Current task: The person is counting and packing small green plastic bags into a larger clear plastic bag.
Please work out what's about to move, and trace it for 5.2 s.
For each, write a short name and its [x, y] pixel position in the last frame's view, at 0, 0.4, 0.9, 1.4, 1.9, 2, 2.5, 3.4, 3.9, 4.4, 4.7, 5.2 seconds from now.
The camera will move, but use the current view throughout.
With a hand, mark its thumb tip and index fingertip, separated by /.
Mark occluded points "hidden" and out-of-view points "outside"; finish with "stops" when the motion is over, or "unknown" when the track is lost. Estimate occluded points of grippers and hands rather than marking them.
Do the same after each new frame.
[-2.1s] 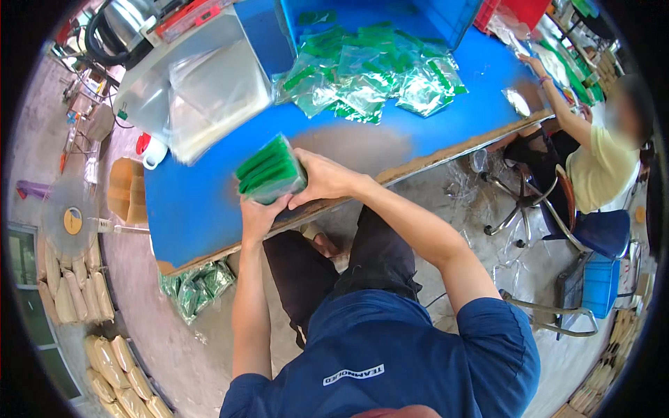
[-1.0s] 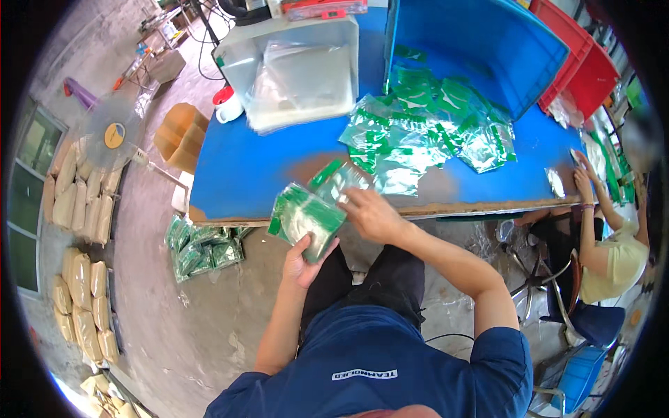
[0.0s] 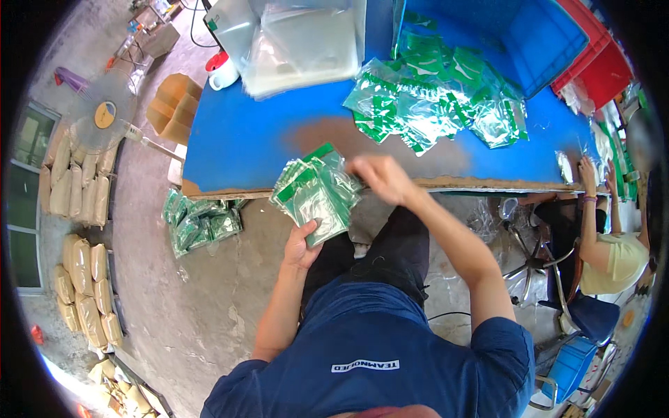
stack of small green plastic bags: [315, 196] [286, 199] [277, 200] [314, 183] [340, 143] [336, 139] [334, 139] [319, 192] [323, 193] [331, 181] [305, 149] [275, 164]
small green and clear plastic bag: [371, 94] [335, 156] [330, 175] hidden hidden hidden hidden hidden hidden hidden hidden hidden
small green and clear plastic bag: hidden hidden hidden hidden hidden hidden [416, 118] [355, 157] hidden hidden hidden hidden
small green and clear plastic bag: hidden hidden hidden hidden hidden hidden hidden [423, 123] [432, 110] [373, 140] hidden hidden
small green and clear plastic bag: hidden hidden hidden hidden hidden hidden hidden hidden hidden [408, 111] [408, 111] [380, 100]
left hand: [311, 225]/[312, 205] [284, 225]/[287, 208] [270, 230]/[275, 208] [305, 213]/[307, 186] [344, 177]/[324, 120] [343, 174]/[318, 115] [342, 172]/[333, 140] [315, 208]/[321, 192] [311, 216]/[317, 204] [306, 206]/[333, 179] [293, 175]/[299, 158] [258, 189]/[272, 172]
right hand: [356, 159]/[351, 155] [330, 193]/[319, 172] [347, 182]/[341, 169] [357, 159]/[350, 180] [350, 173]/[370, 117] [346, 169]/[368, 114] [342, 171]/[360, 130] [368, 200]/[363, 174] [409, 120]/[420, 107] [378, 143]/[373, 145] [366, 141]/[379, 119] [395, 110]/[398, 108]

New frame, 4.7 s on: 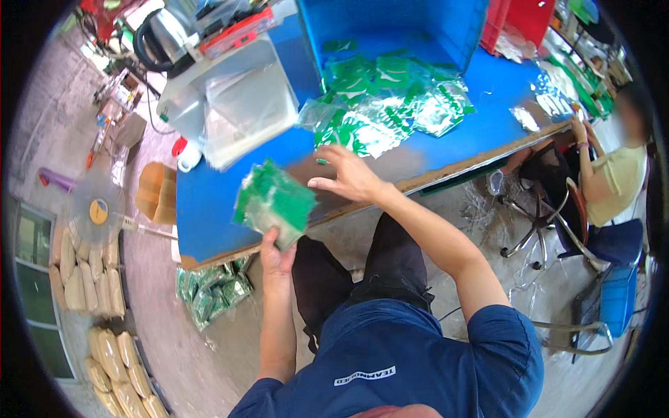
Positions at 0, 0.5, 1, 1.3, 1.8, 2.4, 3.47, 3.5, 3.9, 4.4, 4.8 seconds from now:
stack of small green plastic bags: [275, 203] [254, 223] [292, 168] [304, 174] [300, 178] [293, 191] [345, 237] [347, 239] [354, 249] [351, 245] [294, 227]
small green and clear plastic bag: [340, 138] [318, 140] hidden hidden hidden hidden hidden hidden hidden hidden hidden
left hand: [271, 228]/[273, 212] [245, 248]/[253, 231] [308, 195]/[289, 172] [316, 204]/[292, 170] [311, 198]/[275, 159] [311, 210]/[297, 187] [325, 243]/[331, 226] [330, 245]/[335, 227] [348, 258]/[343, 228] [320, 254]/[334, 233] [282, 230]/[296, 212]
right hand: [317, 179]/[325, 156] [337, 142]/[340, 139] [314, 196]/[320, 136] [318, 206]/[326, 147] [311, 206]/[313, 159] [309, 227]/[316, 175] [320, 209]/[335, 204] [319, 213]/[338, 210] [330, 236]/[349, 232] [332, 171]/[327, 165] [334, 252]/[333, 226]

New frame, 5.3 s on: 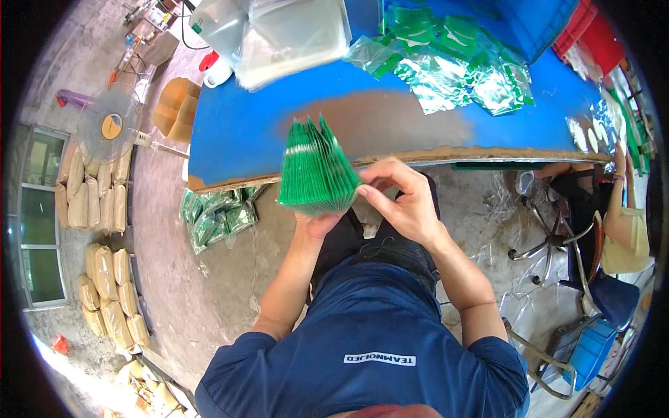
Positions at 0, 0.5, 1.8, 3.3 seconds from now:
right hand: [363, 191]/[360, 178] [366, 192]/[356, 183] [345, 204]/[355, 187] [340, 208]/[342, 195]

